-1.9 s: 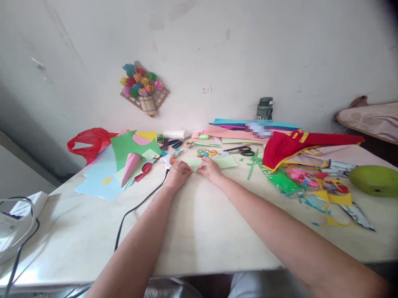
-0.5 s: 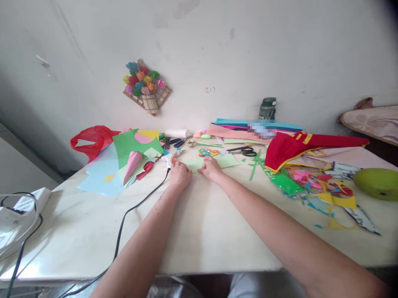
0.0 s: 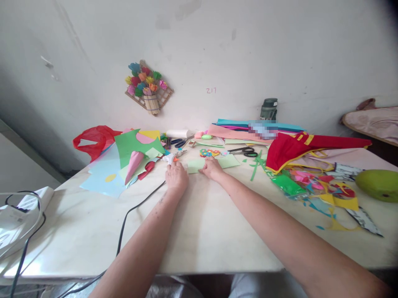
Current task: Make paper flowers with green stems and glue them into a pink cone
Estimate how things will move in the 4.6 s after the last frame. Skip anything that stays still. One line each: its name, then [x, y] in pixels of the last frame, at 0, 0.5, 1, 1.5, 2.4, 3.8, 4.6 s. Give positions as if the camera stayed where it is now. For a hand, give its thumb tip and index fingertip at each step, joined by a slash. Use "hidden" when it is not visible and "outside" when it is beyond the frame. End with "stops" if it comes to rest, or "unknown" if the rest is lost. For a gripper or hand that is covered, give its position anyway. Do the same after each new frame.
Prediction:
left hand: [185, 168]/[183, 168] [207, 183]/[202, 172] [207, 184]/[203, 174] [210, 181]/[204, 171] [214, 180]/[207, 175] [215, 180]/[212, 170] [213, 176]/[213, 172]
right hand: [199, 171]/[202, 171] [201, 170]/[203, 171] [202, 170]/[202, 168] [203, 169]/[201, 168] [211, 166]/[207, 160] [229, 162]/[228, 153] [222, 166]/[223, 169]

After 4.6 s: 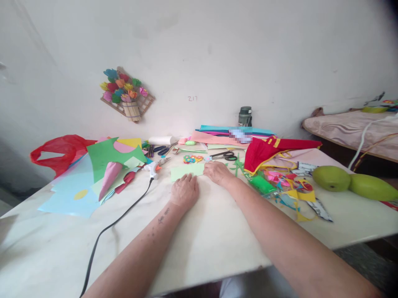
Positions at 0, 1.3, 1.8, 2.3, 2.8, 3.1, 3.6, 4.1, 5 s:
left hand: [196, 183]/[197, 179] [191, 179]/[193, 180] [187, 180]/[190, 179] [181, 181]/[185, 178] [178, 182]/[179, 180] [179, 181]/[179, 181] [178, 181]/[178, 182] [176, 182]/[177, 181] [174, 183]/[174, 182]
right hand: [205, 172]/[206, 175] [200, 173]/[199, 175] [202, 175]/[201, 176] [195, 176]/[197, 179] [194, 177]/[196, 180] [195, 177]/[195, 179] [189, 178]/[189, 180] [184, 180]/[182, 180] [182, 180]/[181, 181]

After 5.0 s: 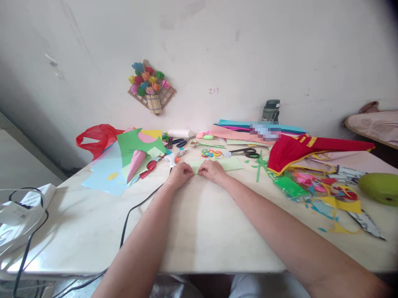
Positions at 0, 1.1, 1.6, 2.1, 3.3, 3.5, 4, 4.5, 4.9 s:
light green paper strip: [216, 165] [216, 164] [220, 171] [219, 171] stops

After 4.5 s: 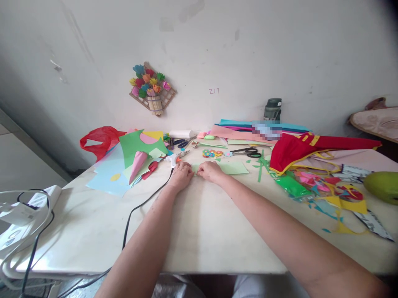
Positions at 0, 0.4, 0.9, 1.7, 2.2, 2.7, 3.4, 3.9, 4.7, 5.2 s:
left hand: [192, 173]/[191, 175] [193, 173]/[192, 175] [194, 172]/[193, 173] [194, 173]/[193, 176] [194, 173]/[192, 175] [194, 172]/[192, 176] [196, 173]/[199, 172] [209, 182]/[209, 184] [207, 178]/[203, 181] [209, 179]/[204, 176]
right hand: [198, 173]/[199, 175] [198, 174]/[200, 175] [199, 173]/[201, 176] [200, 174]/[202, 174] [201, 173]/[204, 174] [201, 174]/[205, 174] [202, 173]/[204, 173] [200, 176]/[205, 174] [207, 175]/[210, 175] [206, 175]/[209, 173]

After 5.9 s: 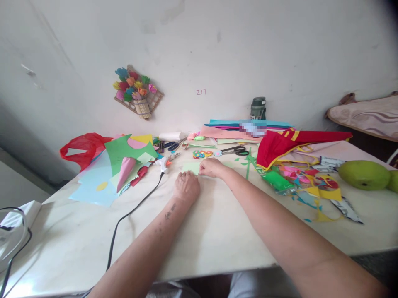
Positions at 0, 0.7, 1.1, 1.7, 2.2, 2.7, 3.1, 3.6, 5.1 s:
left hand: [196, 177]/[195, 178] [198, 178]/[197, 174] [197, 178]/[197, 173] [202, 178]/[201, 173] [201, 178]/[200, 172] [199, 175]/[197, 170] [198, 176]/[199, 173] stops
right hand: [200, 174]/[202, 175] [200, 174]/[202, 174] [203, 173]/[205, 174] [203, 174]/[206, 173] [207, 174]/[210, 173] [203, 174]/[206, 169] [200, 173]/[203, 168] [204, 176]/[207, 172] [203, 175]/[205, 170]

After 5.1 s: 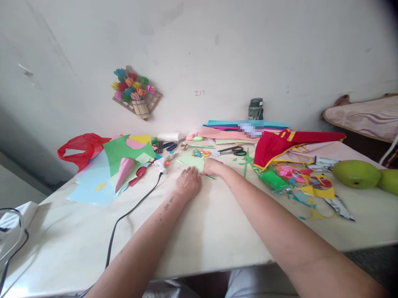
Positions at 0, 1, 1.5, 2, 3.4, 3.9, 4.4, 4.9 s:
left hand: [199, 176]/[198, 172] [201, 177]/[202, 171] [203, 178]/[204, 174] [204, 180]/[205, 174] [206, 180]/[208, 175] [203, 180]/[204, 173] [198, 177]/[196, 169] [191, 168]/[185, 165]
right hand: [201, 175]/[203, 170] [205, 177]/[207, 172] [208, 178]/[211, 179] [209, 178]/[212, 179] [209, 176]/[209, 176] [208, 179]/[206, 180] stops

